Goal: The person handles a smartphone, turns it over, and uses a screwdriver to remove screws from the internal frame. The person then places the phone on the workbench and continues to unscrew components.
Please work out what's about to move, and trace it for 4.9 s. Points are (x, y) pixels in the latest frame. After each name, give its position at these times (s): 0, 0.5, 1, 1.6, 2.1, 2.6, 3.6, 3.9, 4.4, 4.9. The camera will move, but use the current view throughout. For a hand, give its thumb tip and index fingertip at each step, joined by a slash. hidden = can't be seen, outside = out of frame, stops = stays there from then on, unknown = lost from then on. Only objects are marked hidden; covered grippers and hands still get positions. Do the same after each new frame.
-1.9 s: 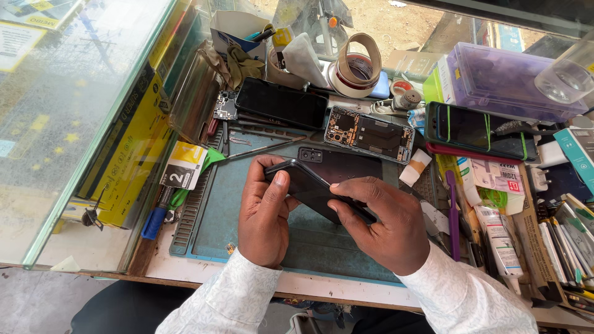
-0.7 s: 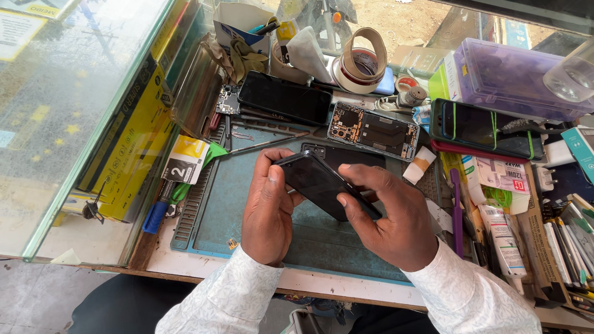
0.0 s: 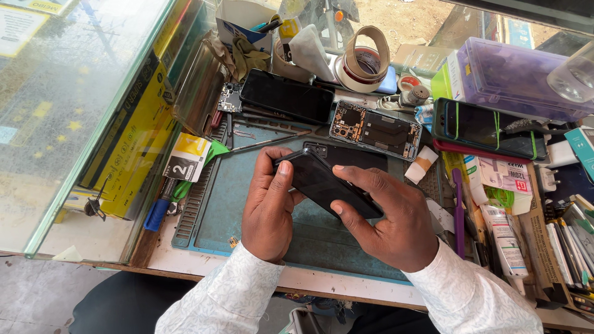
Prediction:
black smartphone with open back: (325, 185) (326, 186) (322, 189) (326, 198) (347, 197) (355, 204) (315, 190) (311, 186) (322, 200) (341, 214)
left hand: (283, 163)/(294, 158) (283, 163)/(295, 158) (280, 164)/(292, 159) (275, 168)/(289, 156) (346, 203)/(347, 188) (370, 209)/(371, 194) (294, 187)/(267, 130) (299, 189)/(278, 141) (331, 215)/(284, 135) (359, 246)/(324, 146)
right hand: (333, 207)/(339, 168) (332, 208)/(338, 169) (336, 205)/(331, 176) (325, 217)/(328, 183) (352, 210)/(360, 191) (361, 213)/(372, 203) (331, 214)/(327, 184) (329, 214)/(325, 184) (329, 224)/(328, 191) (379, 237)/(354, 205)

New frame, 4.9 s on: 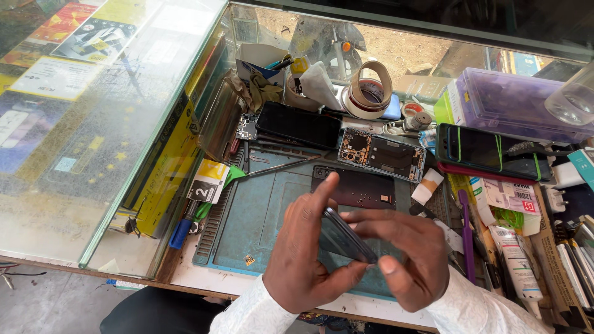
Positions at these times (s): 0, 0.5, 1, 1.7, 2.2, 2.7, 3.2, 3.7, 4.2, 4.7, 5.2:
black smartphone with open back: (345, 237) (365, 222) (367, 229) (356, 223) (349, 234) (340, 235) (336, 234) (321, 239) (310, 244) (314, 237) (356, 235)
left hand: (363, 267)/(328, 175) (358, 236)/(363, 188) (361, 232)/(355, 224) (340, 239)/(346, 217) (341, 246)/(333, 234) (332, 245)/(338, 229) (331, 246)/(336, 212) (312, 248)/(322, 231) (311, 255)/(316, 236) (313, 256)/(318, 221) (342, 244)/(353, 221)
right hand: (380, 258)/(358, 228) (370, 236)/(371, 207) (374, 236)/(372, 212) (374, 228)/(365, 199) (364, 244)/(353, 223) (355, 248)/(343, 223) (357, 244)/(345, 223) (333, 248)/(331, 229) (324, 254)/(322, 233) (333, 246)/(333, 229) (370, 251)/(368, 208)

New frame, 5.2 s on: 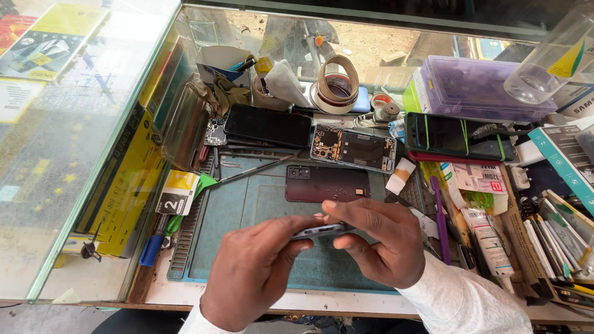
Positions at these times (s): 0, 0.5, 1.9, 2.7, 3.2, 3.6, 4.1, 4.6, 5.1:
black smartphone with open back: (321, 230) (329, 227) (299, 207) (314, 201) (312, 203) (307, 204) (294, 203) stops
left hand: (308, 240)/(317, 217) (323, 241)/(327, 211) (266, 188)/(277, 174) (263, 183)/(279, 157) (277, 191)/(273, 154) (268, 189)/(267, 154) (260, 189)/(263, 157) stops
right hand: (335, 245)/(331, 202) (348, 234)/(347, 209) (347, 200)/(328, 173) (346, 190)/(329, 186) (336, 197)/(314, 188) (329, 204)/(314, 192) (339, 196)/(332, 183) (323, 224)/(308, 214) (318, 233)/(296, 218)

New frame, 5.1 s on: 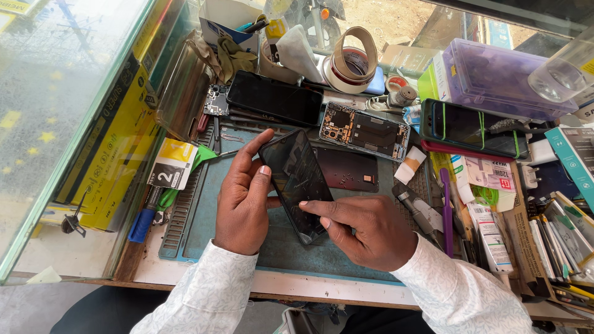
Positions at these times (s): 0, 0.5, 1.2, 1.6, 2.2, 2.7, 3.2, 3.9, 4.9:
right hand: (326, 220)/(303, 203) (328, 218)/(303, 200) (335, 207)/(320, 193) (329, 225)/(307, 214) (342, 202)/(333, 184) (335, 210)/(338, 196) (333, 211)/(333, 200) (326, 220)/(306, 199) (329, 214)/(350, 213)

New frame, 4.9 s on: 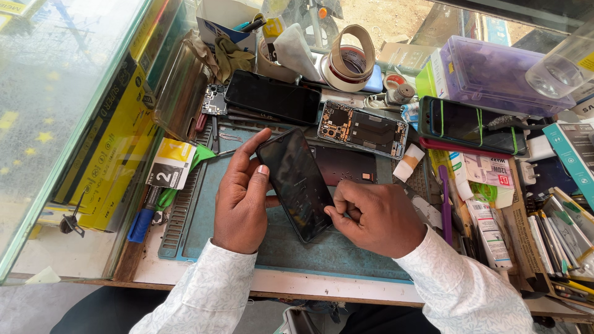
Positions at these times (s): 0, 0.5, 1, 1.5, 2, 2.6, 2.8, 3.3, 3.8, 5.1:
black smartphone with open back: (296, 186) (296, 185) (297, 186) (296, 185) (297, 185) (301, 185) (300, 184) (306, 197) (291, 214) (306, 215)
left hand: (263, 168)/(267, 133) (263, 168)/(267, 132) (263, 167)/(266, 131) (263, 167)/(267, 132) (263, 167)/(267, 132) (267, 169)/(268, 129) (255, 162)/(267, 128) (265, 174)/(265, 131) (263, 215)/(270, 149) (290, 230)/(269, 166)
right hand: (328, 212)/(348, 212) (332, 212)/(354, 214) (325, 230)/(348, 228) (323, 226)/(345, 222) (329, 200)/(342, 189) (330, 215)/(331, 194) (329, 216)/(331, 198) (327, 230)/(330, 214) (316, 269)/(311, 235) (334, 251)/(328, 196)

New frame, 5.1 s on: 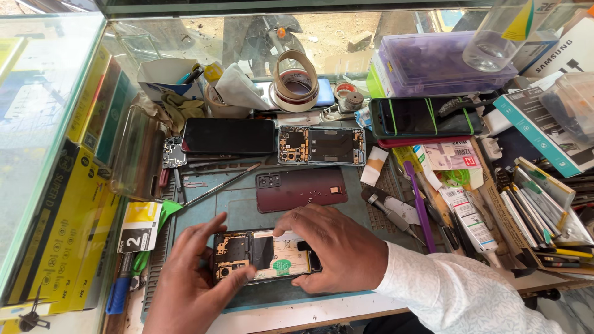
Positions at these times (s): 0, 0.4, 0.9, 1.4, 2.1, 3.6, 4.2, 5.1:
silver precision screwdriver: (397, 220) (397, 220) (395, 220) (392, 220) (359, 188) (347, 163) (347, 164) (325, 194)
left hand: (255, 274)/(225, 215) (262, 291)/(235, 215) (261, 292)/(237, 222) (261, 289)/(234, 231) (267, 287)/(234, 230) stops
right hand: (300, 285)/(281, 233) (303, 295)/(283, 231) (314, 208)/(316, 180) (365, 218)/(388, 201) (348, 177)/(354, 175) (334, 176)/(344, 126) (337, 175)/(340, 130) (311, 209)/(308, 162)

